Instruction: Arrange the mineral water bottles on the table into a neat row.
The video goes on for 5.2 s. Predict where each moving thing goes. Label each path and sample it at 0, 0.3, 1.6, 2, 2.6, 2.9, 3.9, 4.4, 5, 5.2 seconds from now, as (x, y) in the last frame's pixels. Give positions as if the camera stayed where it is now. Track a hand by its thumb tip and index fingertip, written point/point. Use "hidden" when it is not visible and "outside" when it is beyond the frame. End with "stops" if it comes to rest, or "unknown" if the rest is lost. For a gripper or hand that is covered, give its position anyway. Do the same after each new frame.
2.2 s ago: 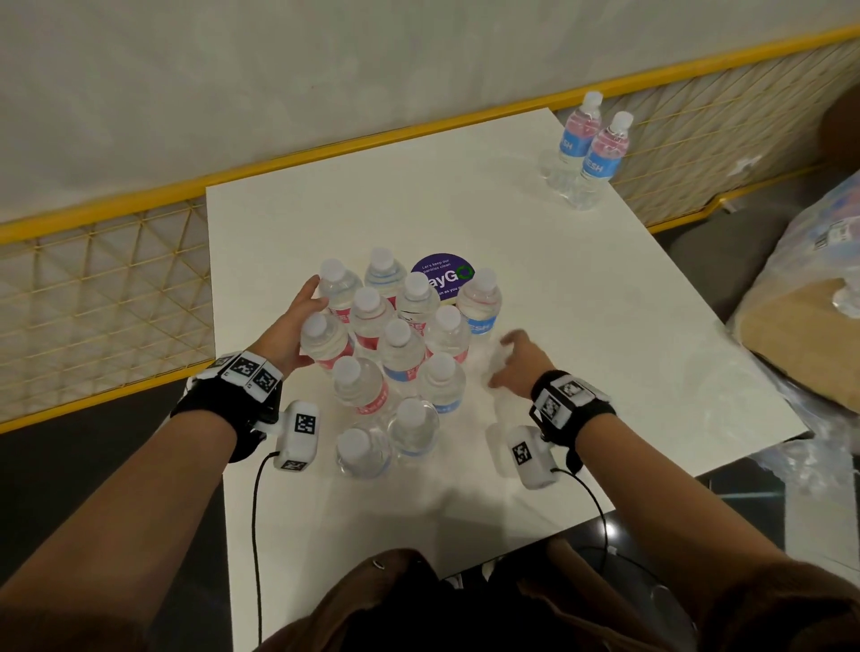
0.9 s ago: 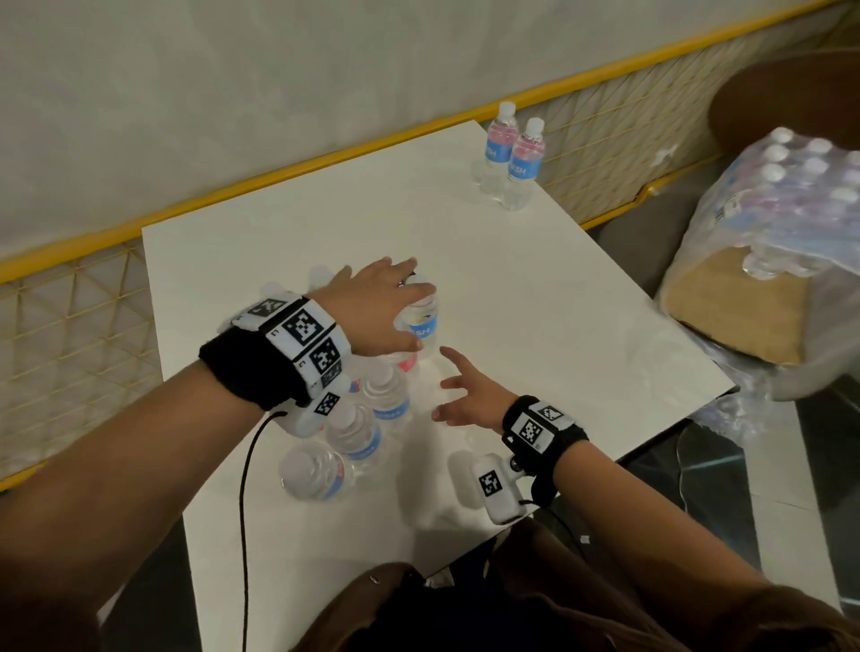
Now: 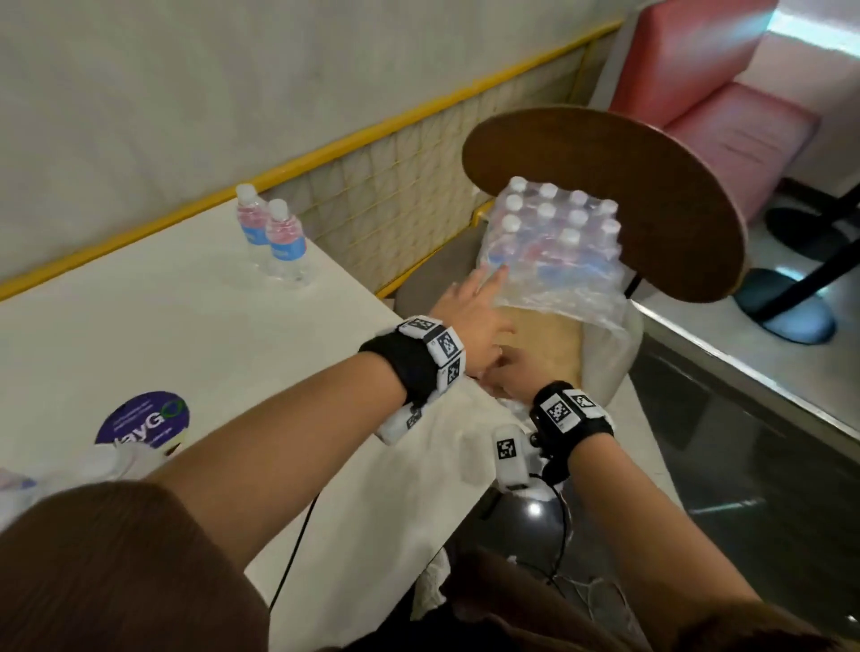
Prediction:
small water bottle: (566, 258) (566, 258) (409, 371) (250, 429) (258, 441) hidden hidden (256, 452) stops
small water bottle: (505, 245) (505, 245) (505, 245) (505, 245) (513, 256) (500, 306) (336, 417) (326, 428) (307, 440) (304, 446)
small water bottle: (543, 229) (543, 229) (543, 229) (543, 229) (543, 229) (543, 229) (543, 229) (532, 250) (465, 343) (426, 371)
left hand: (500, 350)/(516, 331) (528, 317)/(544, 272) (430, 380)/(422, 337) (273, 429)/(286, 397) (262, 446)/(281, 408) (367, 382)/(368, 344) (348, 435)/(352, 399) (335, 439)/(333, 398) (332, 450)/(319, 401) (257, 474)/(288, 398)
right hand: (485, 378)/(480, 368) (529, 296)/(539, 298) unknown

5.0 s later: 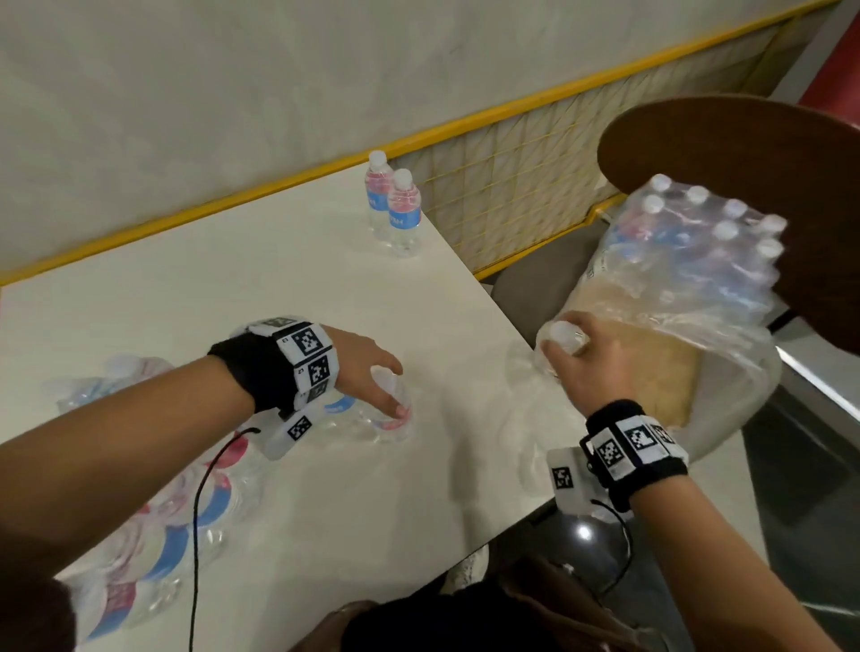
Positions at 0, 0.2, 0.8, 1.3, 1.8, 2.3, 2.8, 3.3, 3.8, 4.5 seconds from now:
small water bottle: (341, 402) (341, 402) (341, 402) (287, 393) (293, 398) (298, 390) (296, 388) (288, 382) (283, 375) (283, 375)
small water bottle: (388, 403) (385, 408) (363, 411) (304, 426) (286, 449) (294, 450) (361, 405) (343, 409) (288, 429) (288, 429)
small water bottle: (562, 347) (519, 365) (414, 428) (342, 462) (335, 472) (351, 462) stops
left hand: (410, 419)/(404, 370) (341, 422)/(378, 360) (376, 414)/(390, 390) (283, 379)/(310, 379) (298, 389)/(315, 364) (286, 373)/(306, 354) (281, 375)/(305, 355) (271, 362)/(282, 335) (133, 404)/(125, 374) (14, 415)/(27, 381)
right hand: (545, 343)/(555, 323) (502, 366)/(511, 344) (377, 467)/(406, 369) (306, 512)/(321, 395) (299, 519)/(300, 452) (344, 443)/(318, 407) (384, 429)/(384, 389) (354, 445)/(363, 399) (350, 430)/(350, 408) (332, 441)/(344, 420)

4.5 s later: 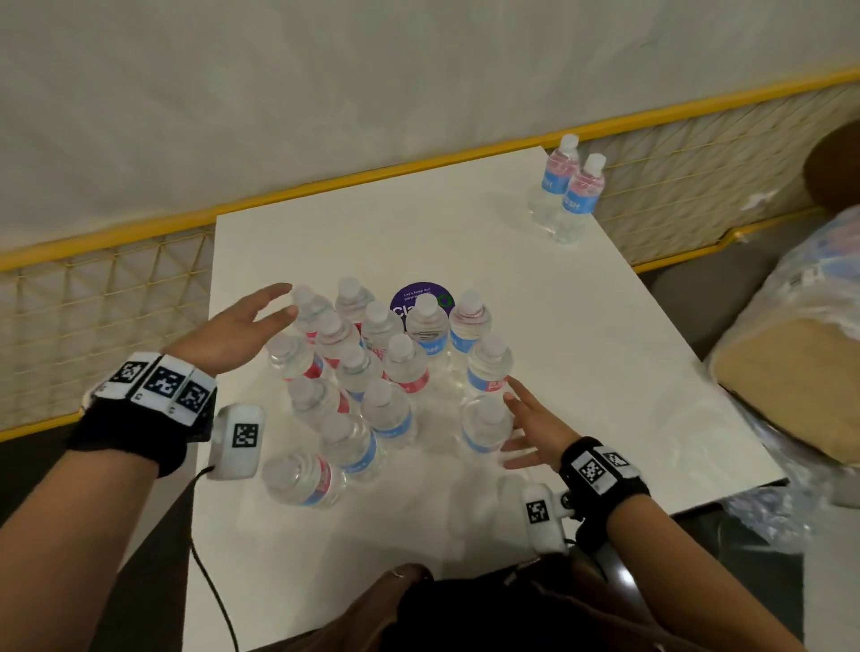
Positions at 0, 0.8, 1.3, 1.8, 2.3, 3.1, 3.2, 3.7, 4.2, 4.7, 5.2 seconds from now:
small water bottle: (486, 423) (486, 423) (464, 420) (455, 422) (450, 425) (450, 425) (450, 425) hidden hidden hidden hidden
small water bottle: outside outside outside outside outside outside outside outside outside outside (827, 329)
small water bottle: (302, 480) (302, 480) (318, 475) (321, 474) (321, 474) (321, 474) (321, 474) hidden hidden hidden hidden
clear plastic bottle-pack wrap: (810, 298) (810, 298) (810, 298) (810, 298) (810, 298) (810, 298) (810, 298) (810, 298) outside outside outside
left hand: (295, 305)/(294, 283) (299, 465)/(288, 351) (308, 509)/(312, 386) (297, 431)/(296, 364) (277, 317)/(315, 279) (483, 330)/(476, 338) (525, 332)/(528, 329) (793, 349)/(826, 351) (840, 318)/outside (842, 322)/outside (820, 348)/(819, 326)
right hand: (502, 393)/(506, 379) (476, 406)/(500, 379) (462, 410)/(496, 379) (460, 415)/(497, 379) (464, 415)/(497, 369) (577, 395)/(578, 383) (612, 387)/(607, 378) (801, 356)/(800, 344) outside (824, 309)/(856, 333) (813, 339)/(808, 319)

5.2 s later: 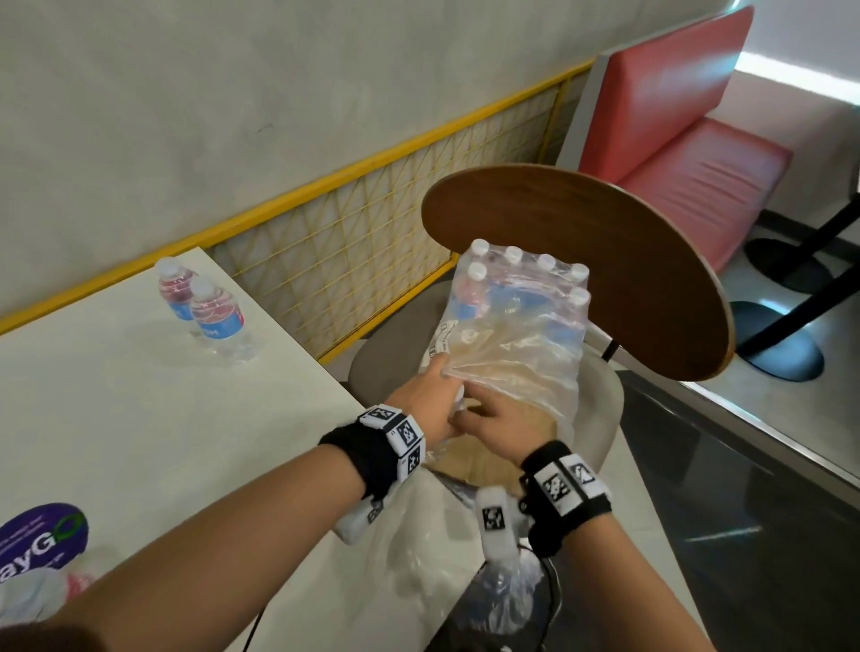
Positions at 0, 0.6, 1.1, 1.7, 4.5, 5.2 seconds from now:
small water bottle: (460, 398) (459, 403) (451, 403) (393, 430) hidden hidden
small water bottle: (574, 315) (568, 313) (552, 334) (438, 480) hidden hidden
small water bottle: (472, 292) (472, 292) (472, 292) (472, 292) (494, 340) (466, 366)
clear plastic bottle-pack wrap: (517, 336) (522, 321) (527, 321) (511, 352) (517, 327) (519, 319)
left hand: (458, 423)/(456, 395) (466, 425)/(460, 384) (465, 424)/(453, 383) (391, 416)/(377, 403) (446, 413)/(465, 373) (474, 372)/(479, 352)
right hand: (451, 415)/(443, 395) (509, 398)/(527, 366) (524, 394)/(541, 376) (422, 516)/(417, 453) (495, 365)/(498, 357) (484, 308)/(510, 269)

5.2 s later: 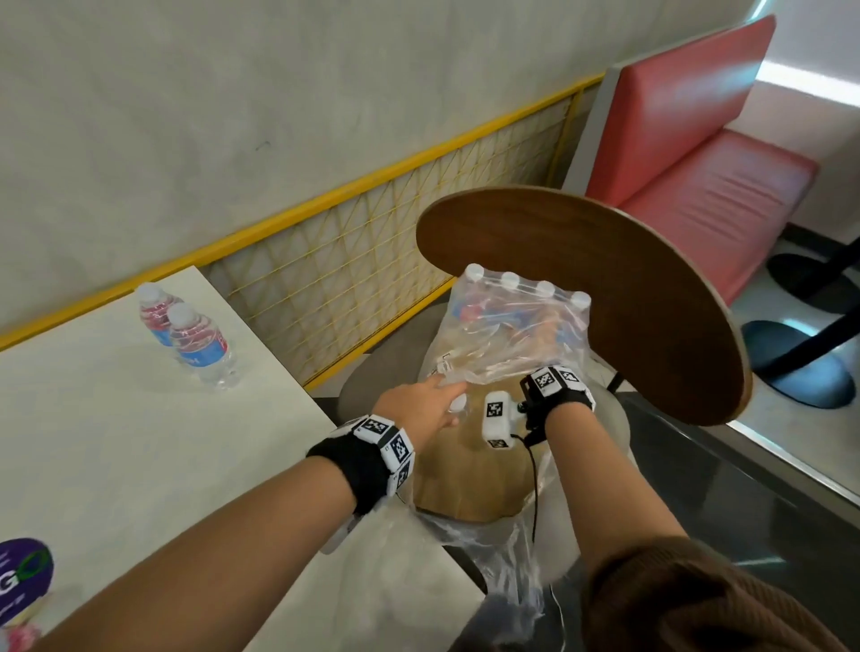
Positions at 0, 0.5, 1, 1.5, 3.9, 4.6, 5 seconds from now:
small water bottle: (453, 405) (435, 400) (350, 499) (134, 637) hidden hidden hidden
small water bottle: (542, 308) (537, 381) (428, 472) outside hidden hidden hidden
small water bottle: (575, 321) (575, 321) (575, 321) (575, 321) (469, 383) (440, 415) (437, 408)
small water bottle: (505, 301) (505, 301) (505, 301) (505, 301) (505, 301) (509, 299) (469, 375)
left hand: (460, 413)/(468, 388) (447, 408)/(449, 380) (393, 474)/(375, 440) (216, 573)/(211, 526) (448, 414)/(446, 388) (445, 394)/(448, 376) (437, 376)/(445, 357)
right hand: (475, 340)/(506, 298) (508, 398)/(531, 371) (415, 475)/(411, 451) outside (446, 401)/(446, 410) (492, 394)/(496, 370) (461, 368)/(457, 366)

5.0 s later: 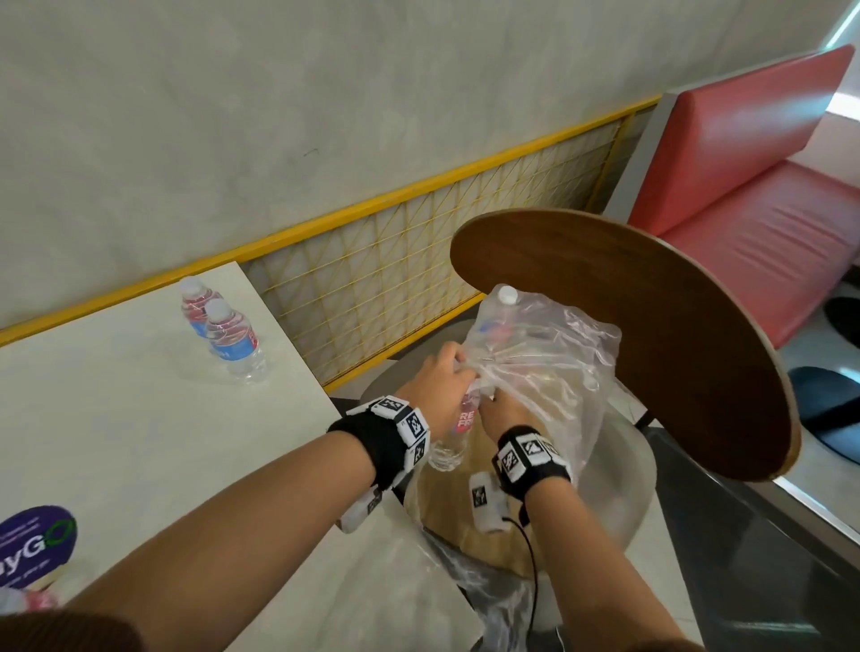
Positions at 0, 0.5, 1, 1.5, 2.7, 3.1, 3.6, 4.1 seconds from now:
small water bottle: (456, 428) (454, 430) (455, 440) (450, 452) (269, 537) stops
small water bottle: (490, 397) (491, 424) (499, 424) (495, 441) outside outside outside outside
clear plastic bottle-pack wrap: (548, 360) (541, 359) (545, 361) (515, 360) stops
left hand: (458, 396)/(468, 377) (454, 413)/(476, 375) (461, 427)/(483, 392) (467, 455)/(469, 422) (238, 572)/(269, 517) outside unknown
right hand: (484, 390)/(479, 387) (477, 434)/(470, 395) (482, 430)/(481, 396) (480, 455)/(474, 417) outside outside/(187, 651) outside outside

